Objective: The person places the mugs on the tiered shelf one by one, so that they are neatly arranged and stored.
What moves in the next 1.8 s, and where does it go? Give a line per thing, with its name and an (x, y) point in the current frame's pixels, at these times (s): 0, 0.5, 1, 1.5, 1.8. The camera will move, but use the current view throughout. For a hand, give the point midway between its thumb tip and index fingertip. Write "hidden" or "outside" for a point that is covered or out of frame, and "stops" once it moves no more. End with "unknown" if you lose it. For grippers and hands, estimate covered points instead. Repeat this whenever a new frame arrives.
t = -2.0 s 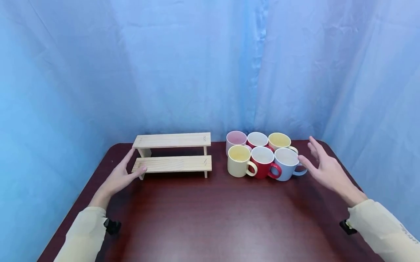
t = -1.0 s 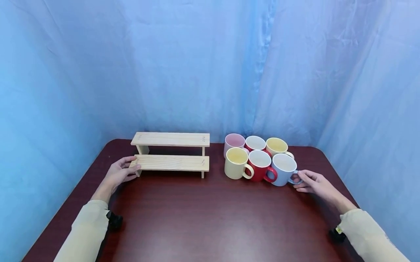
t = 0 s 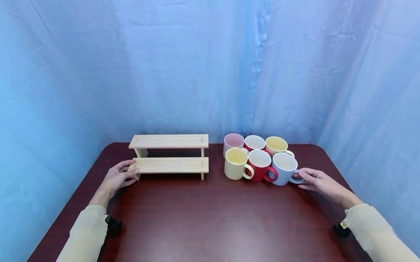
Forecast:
light blue mug: (283, 168) (284, 169) (287, 168) (289, 153) (272, 150)
right hand: (299, 174) (299, 175) (303, 174) (307, 160) (290, 154)

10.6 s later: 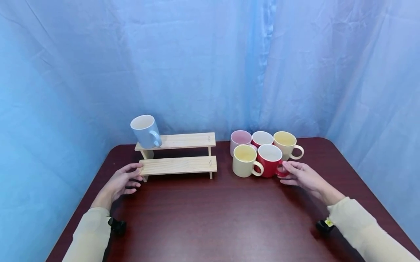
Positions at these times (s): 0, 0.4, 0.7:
red mug with white inside: (269, 160) (271, 148) (271, 139)
right hand: (282, 165) (286, 154) (286, 145)

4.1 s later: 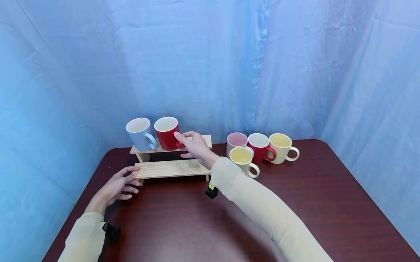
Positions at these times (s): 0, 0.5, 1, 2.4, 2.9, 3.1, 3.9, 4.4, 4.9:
right hand: (181, 136) (182, 135) (193, 132) (254, 169) stops

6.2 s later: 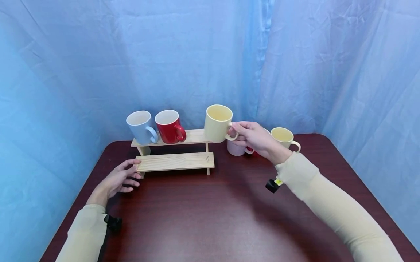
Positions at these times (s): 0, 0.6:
pale yellow mug: (218, 123) (198, 121)
right hand: (233, 127) (212, 124)

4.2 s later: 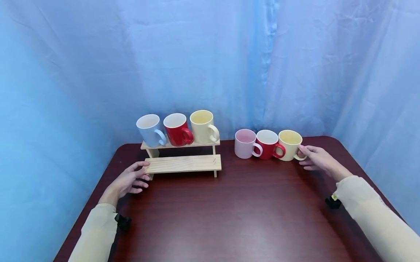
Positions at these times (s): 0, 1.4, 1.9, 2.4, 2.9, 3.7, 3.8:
pale yellow mug: (289, 145) (289, 144) (289, 145) (291, 144) (303, 133) (251, 144) (241, 147)
right hand: (300, 149) (299, 151) (298, 151) (300, 151) (313, 144) (269, 151) (261, 153)

